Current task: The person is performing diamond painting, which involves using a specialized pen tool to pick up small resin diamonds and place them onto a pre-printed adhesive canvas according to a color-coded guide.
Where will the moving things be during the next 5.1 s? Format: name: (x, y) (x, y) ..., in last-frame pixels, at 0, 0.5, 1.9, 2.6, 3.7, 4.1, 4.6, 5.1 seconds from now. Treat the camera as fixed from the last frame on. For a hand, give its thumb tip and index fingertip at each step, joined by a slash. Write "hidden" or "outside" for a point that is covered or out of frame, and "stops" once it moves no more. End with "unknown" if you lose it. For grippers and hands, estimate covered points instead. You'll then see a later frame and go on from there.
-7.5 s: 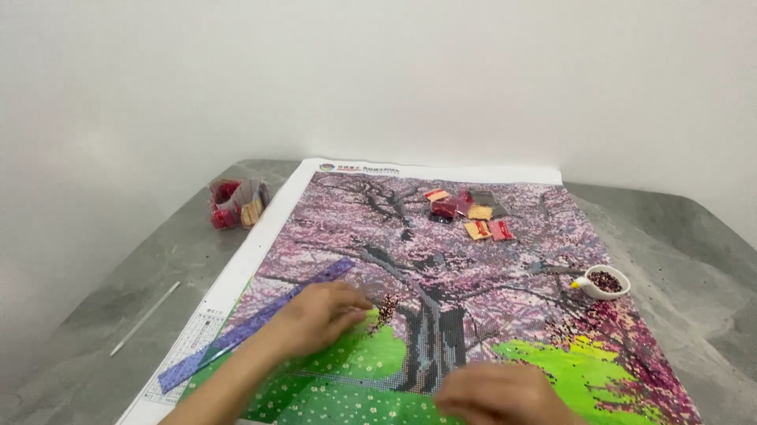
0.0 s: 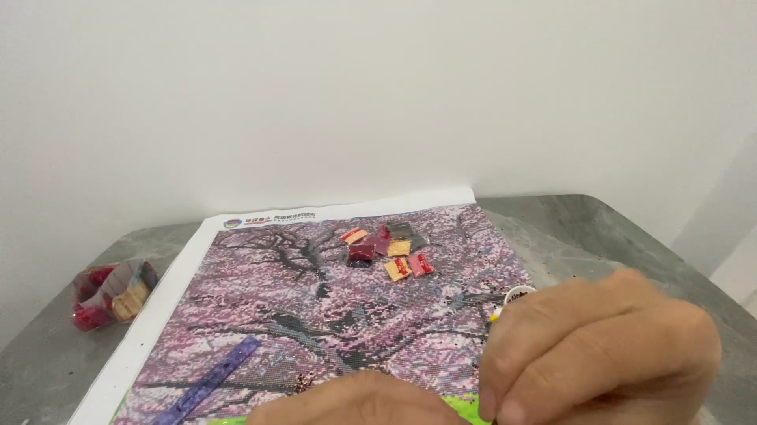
right hand: (520, 410)/(505, 414) outside outside outside (379, 297)/(381, 302) (381, 293)/(381, 302) (392, 287)/(390, 292) (404, 289)/(403, 279)

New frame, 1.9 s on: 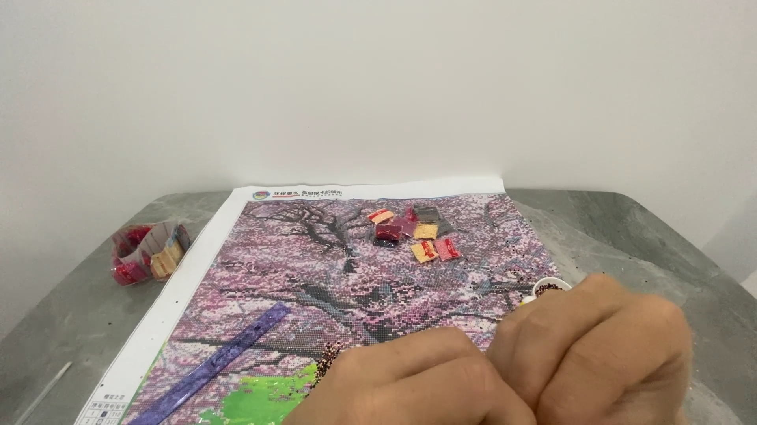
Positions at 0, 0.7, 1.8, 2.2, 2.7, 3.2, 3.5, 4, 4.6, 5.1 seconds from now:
translucent white diamond painting pen: (39, 398) (39, 398) (39, 398) (39, 398) (39, 398) (39, 398) outside (256, 311) (360, 251) (377, 256)
left hand: (520, 410)/(529, 423) (518, 414)/(511, 420) (417, 282)/(410, 283) (420, 280)/(411, 279) (403, 278)/(399, 286) (62, 337)/(54, 322) (39, 386)/(49, 387) (165, 316)/(161, 304) (351, 242)/(354, 241) (365, 249)/(361, 239)
right hand: outside outside/(537, 420) (411, 275)/(412, 281) (414, 271)/(412, 280) (425, 266)/(421, 271) (434, 269)/(433, 260) (439, 258)/(437, 266) (437, 268)/(433, 265) (418, 288)/(413, 271) (419, 283)/(415, 269)

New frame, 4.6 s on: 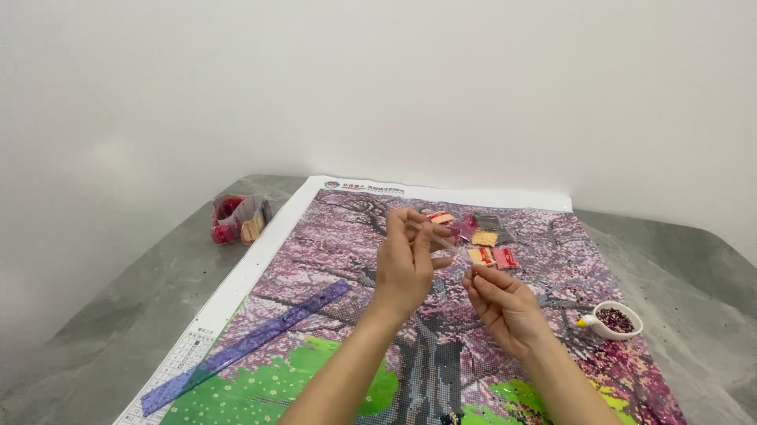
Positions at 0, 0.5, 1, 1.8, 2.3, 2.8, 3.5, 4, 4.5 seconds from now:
translucent white diamond painting pen: (433, 237) (448, 245) (455, 251) (465, 254) (463, 250) (451, 249) (451, 256) (445, 239) (442, 240)
small dark red wax piece: hidden hidden hidden hidden hidden hidden (519, 298) (517, 314) (521, 313)
left hand: (430, 226)/(431, 226) (443, 233)/(440, 224) (449, 238)/(448, 221) (454, 234)/(456, 223) (451, 230)/(447, 218) (458, 249)/(453, 251) (454, 273)/(442, 254) (460, 261)/(437, 252) (459, 259)/(431, 256)
right hand: (477, 284)/(473, 268) (479, 280)/(476, 267) (481, 280)/(478, 268) (480, 283)/(479, 271) (475, 293)/(477, 279) (477, 291)/(473, 282) (510, 312)/(520, 297) (514, 328)/(518, 310) (526, 331)/(526, 301)

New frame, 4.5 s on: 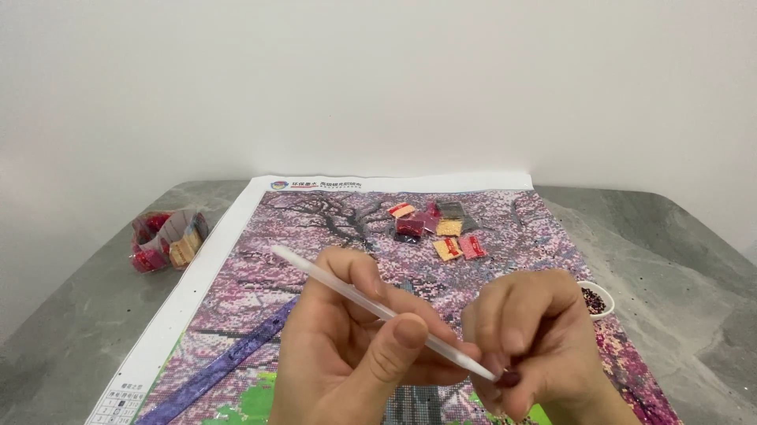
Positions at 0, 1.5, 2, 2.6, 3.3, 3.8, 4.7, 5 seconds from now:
translucent white diamond painting pen: (383, 313) (395, 321) (414, 323) (422, 330) (421, 334) stops
small dark red wax piece: (509, 378) (507, 402) (505, 424) outside outside outside stops
left hand: (416, 314)/(380, 301) (434, 329)/(395, 311) (446, 328)/(414, 313) (454, 339)/(423, 322) (458, 341)/(415, 322) (455, 338)/(415, 327) (459, 339)/(416, 333) (462, 342)/(417, 334)
right hand: (520, 411)/(513, 355) outside/(499, 391) outside/(494, 405) outside/(504, 424) outside/(511, 420) outside stops

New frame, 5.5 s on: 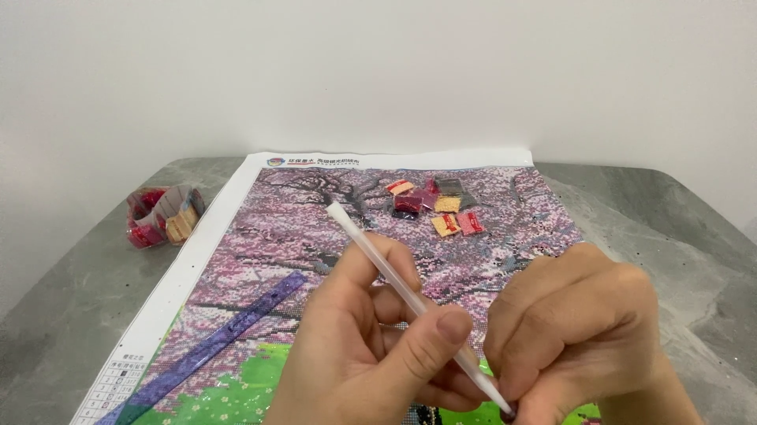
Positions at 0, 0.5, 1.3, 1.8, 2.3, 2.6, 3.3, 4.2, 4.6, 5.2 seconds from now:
translucent white diamond painting pen: (419, 307) (418, 310) (413, 320) (420, 337) (411, 339) (412, 340) (416, 342) (416, 342) (403, 348) (385, 353)
small dark red wax piece: (509, 413) (511, 415) (523, 406) hidden hidden hidden hidden hidden hidden hidden
left hand: (461, 311)/(412, 300) (469, 319)/(412, 306) (482, 348)/(428, 317) (484, 365)/(430, 323) (488, 362)/(417, 330) (492, 366)/(421, 331) (494, 369)/(427, 335) (486, 363)/(422, 331) (496, 369)/(416, 343) (409, 360)/(392, 346)
right hand: outside/(509, 393) outside/(511, 391) outside/(542, 396) outside (591, 424)/outside outside outside outside outside/(559, 372) (581, 412)/(569, 331)

